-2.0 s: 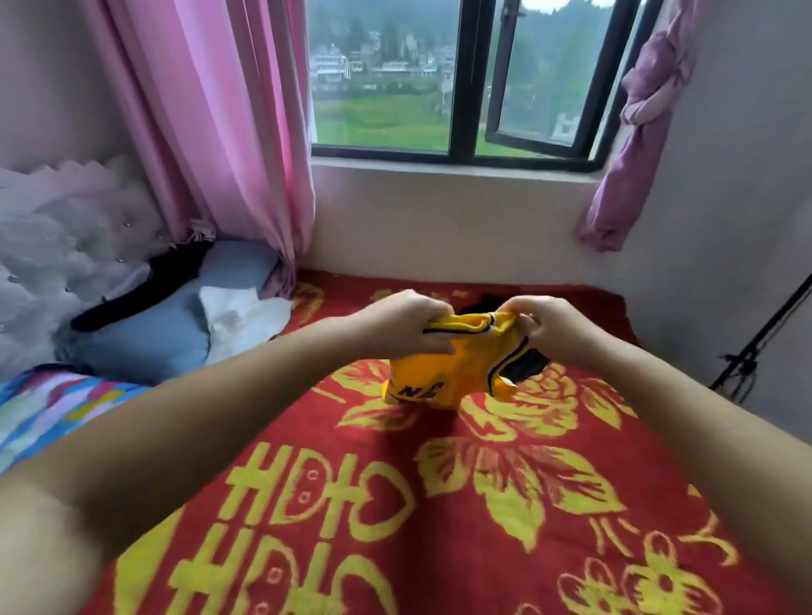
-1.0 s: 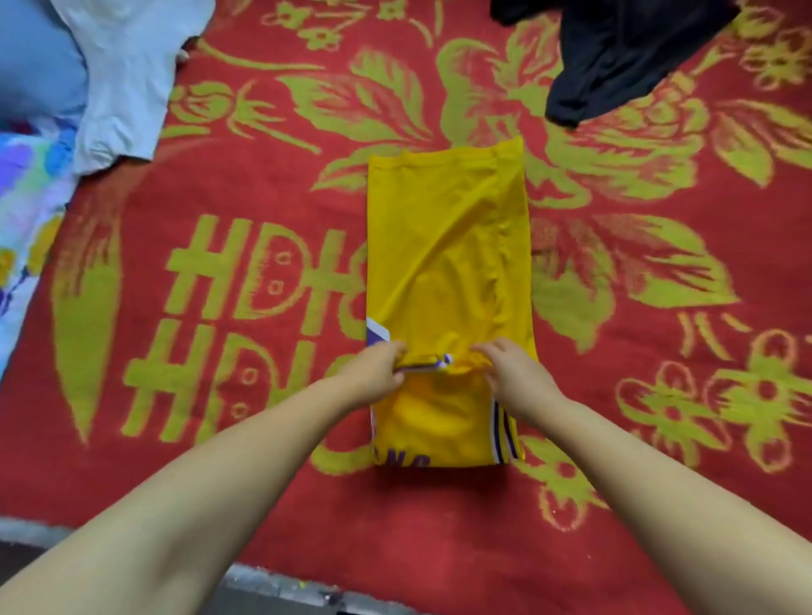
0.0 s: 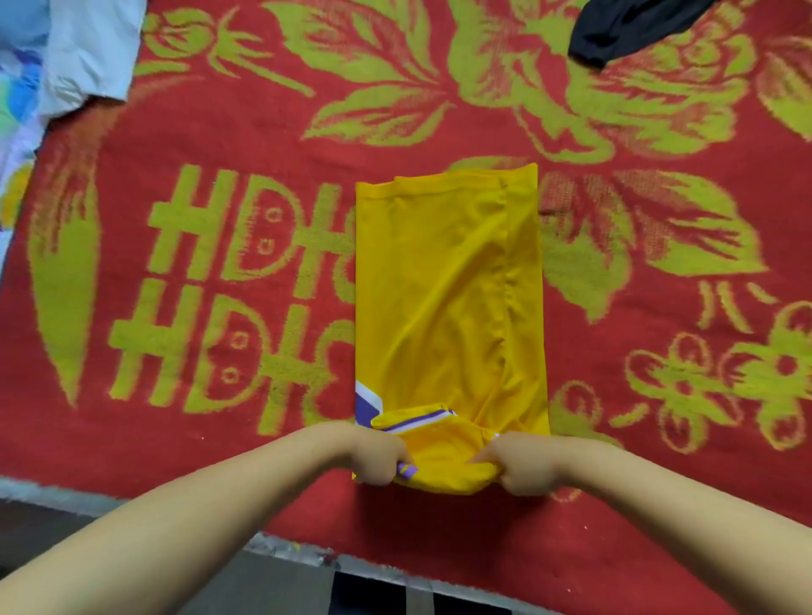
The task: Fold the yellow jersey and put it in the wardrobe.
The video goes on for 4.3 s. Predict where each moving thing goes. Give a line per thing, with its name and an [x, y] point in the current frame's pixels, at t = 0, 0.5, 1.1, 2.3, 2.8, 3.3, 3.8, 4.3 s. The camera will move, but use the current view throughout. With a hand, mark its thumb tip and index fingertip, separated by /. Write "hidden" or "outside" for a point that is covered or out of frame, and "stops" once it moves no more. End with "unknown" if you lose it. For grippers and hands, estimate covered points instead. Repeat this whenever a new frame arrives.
yellow jersey: [450, 330] [451, 304] [448, 307] [447, 351] [452, 308] [445, 298] [467, 170] outside
left hand: [378, 464]/[388, 476] [427, 391]/[422, 328] [387, 418]/[430, 373] [387, 396]/[404, 377] [428, 324]/[430, 266] [394, 319]/[429, 281] [373, 198]/[431, 133] [275, 30]/outside
right hand: [507, 473]/[468, 475] [465, 412]/[450, 350] [503, 408]/[454, 370] [498, 397]/[460, 373] [469, 304]/[464, 254] [484, 318]/[453, 279] [543, 192]/[489, 126] [743, 3]/outside

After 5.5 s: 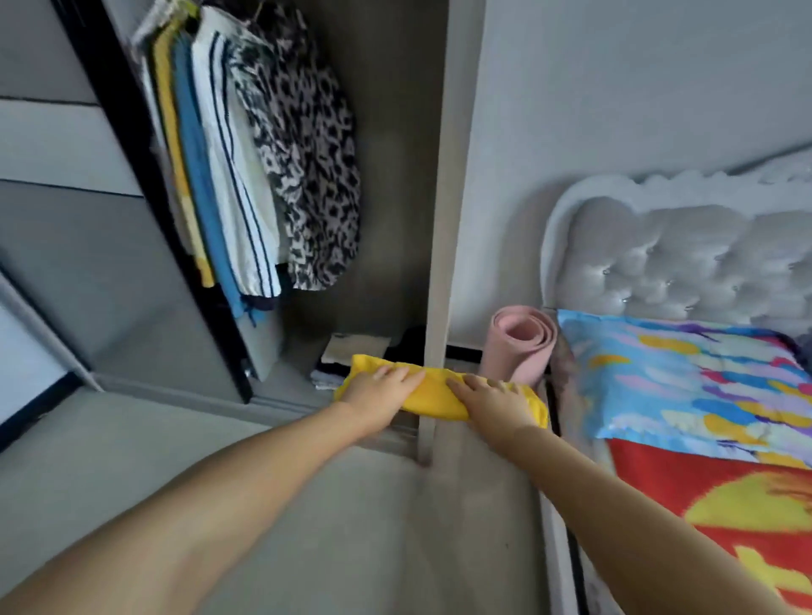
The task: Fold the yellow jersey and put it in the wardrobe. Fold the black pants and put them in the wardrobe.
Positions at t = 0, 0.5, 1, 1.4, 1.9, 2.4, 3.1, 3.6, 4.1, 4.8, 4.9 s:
yellow jersey: [435, 393] [366, 353] [338, 323] [326, 335] [354, 334] [356, 350] [330, 288] hidden hidden hidden hidden
left hand: [386, 393]/[420, 362] [322, 355]/[349, 328] [305, 325]/[326, 307] [300, 332]/[318, 332] [335, 341]/[341, 339] [333, 361]/[352, 348] [336, 293]/[344, 292] [379, 283]/[385, 288] [535, 369]/[551, 375] outside outside
right hand: [473, 412]/[450, 376] [401, 362]/[374, 332] [363, 329]/[343, 306] [346, 342]/[334, 323] [364, 341]/[359, 326] [368, 369]/[359, 348] [360, 300]/[363, 297] [396, 296]/[403, 306] [569, 431]/[571, 451] outside outside

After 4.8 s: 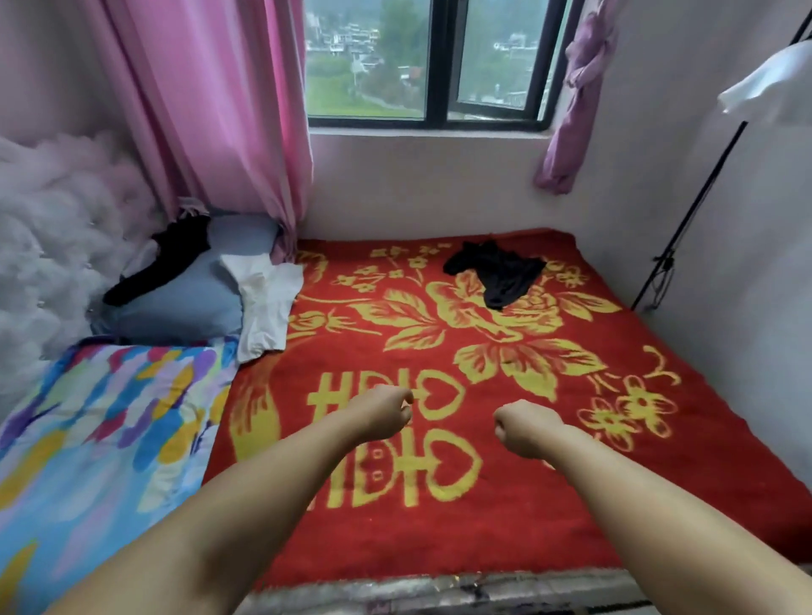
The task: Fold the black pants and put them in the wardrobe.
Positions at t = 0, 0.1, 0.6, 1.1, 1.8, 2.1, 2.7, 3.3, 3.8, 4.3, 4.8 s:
black T-shirt: [499, 270] [499, 270] [499, 270] [499, 270] [499, 281] [506, 281] [514, 322] [512, 314] [560, 262] [541, 239] [530, 238]
left hand: [409, 401]/[413, 394] [424, 370]/[428, 366] [488, 353]/[490, 356] [504, 360]/[505, 358] [497, 304]/[498, 303] [498, 321]/[501, 322] [513, 401]/[517, 403] [520, 226]/[528, 231] [594, 209]/[592, 209] [513, 203]/[522, 208] [598, 101]/[601, 96]
right hand: [500, 417]/[505, 426] [515, 390]/[516, 399] [568, 374]/[566, 384] [534, 363]/[529, 354] [526, 357]/[519, 346] [527, 356]/[521, 345] [533, 384]/[528, 356] [571, 209]/[552, 207] [607, 89]/[594, 81] [670, 130]/[657, 135] [600, 116]/[590, 108]

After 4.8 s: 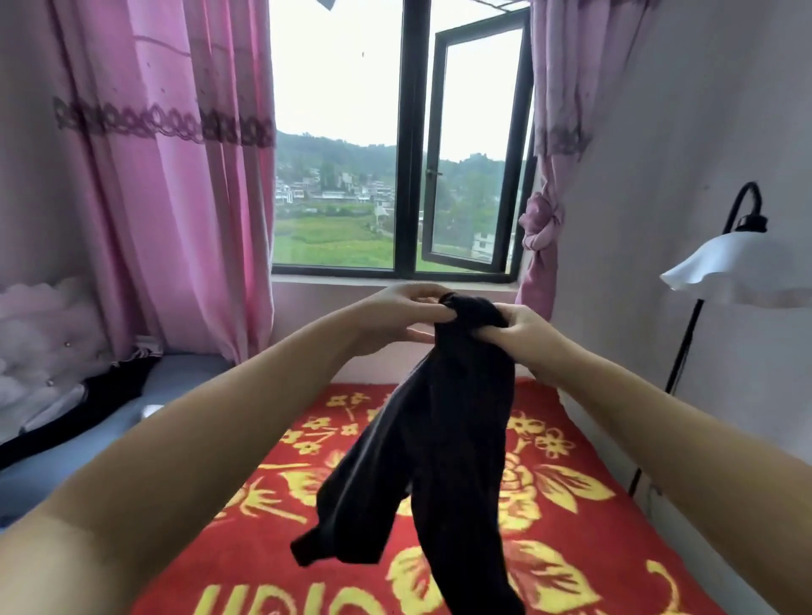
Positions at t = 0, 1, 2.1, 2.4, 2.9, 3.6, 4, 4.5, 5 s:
black T-shirt: [444, 437] [448, 459] [498, 461] [533, 440] [561, 448] [490, 478] [485, 450] [479, 471] [472, 476]
left hand: [455, 322]/[464, 312] [436, 351]/[450, 355] [476, 349]/[486, 354] [488, 368]/[499, 364] [525, 400]/[534, 378] [510, 320]/[500, 326] [366, 367]/[379, 364] [388, 330]/[385, 355] [370, 309]/[379, 323]
right hand: [470, 333]/[458, 321] [441, 380]/[446, 389] [493, 289]/[472, 296] [503, 286]/[478, 290] [539, 286]/[519, 296] [521, 323]/[515, 335] [558, 297]/[559, 317] [575, 319]/[557, 330] [556, 321]/[551, 336]

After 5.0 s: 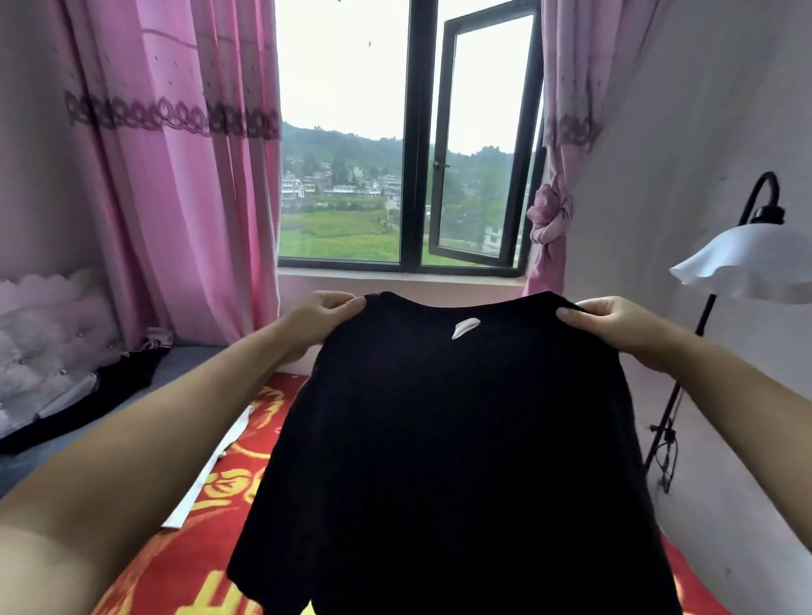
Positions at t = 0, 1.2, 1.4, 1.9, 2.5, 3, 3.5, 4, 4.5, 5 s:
black T-shirt: [463, 469] [445, 474] [421, 459] [413, 449] [434, 416] outside outside outside outside outside
left hand: [364, 300]/[374, 314] [438, 326]/[440, 318] [414, 339]/[412, 331] [376, 367]/[371, 363] [371, 392]/[388, 376] outside outside outside outside outside
right hand: [554, 314]/[550, 329] [517, 406]/[517, 414] [502, 376]/[500, 382] [513, 416]/[514, 422] [525, 406]/[524, 397] outside outside outside outside outside

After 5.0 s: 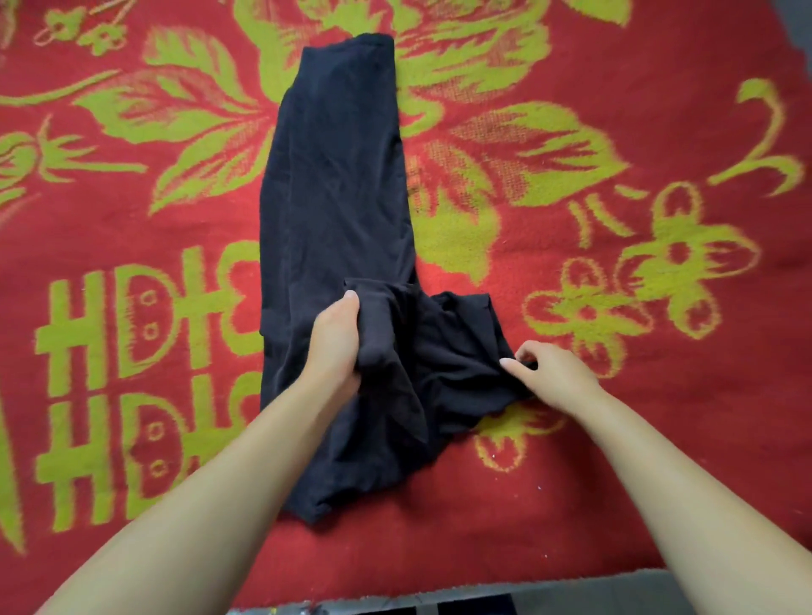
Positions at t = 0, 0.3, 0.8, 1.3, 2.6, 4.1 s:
black T-shirt: [349, 279] [353, 275] [351, 283] [379, 346] [321, 276] [311, 257]
left hand: [354, 292]/[377, 303] [448, 281]/[460, 289] [340, 467]/[356, 455] [368, 437]/[371, 443] [289, 96]/[268, 103] outside/[254, 1]
right hand: [501, 358]/[517, 368] [566, 329]/[568, 350] [501, 329]/[509, 312] [495, 326]/[506, 318] [338, 168]/[319, 155] [290, 62]/[285, 91]

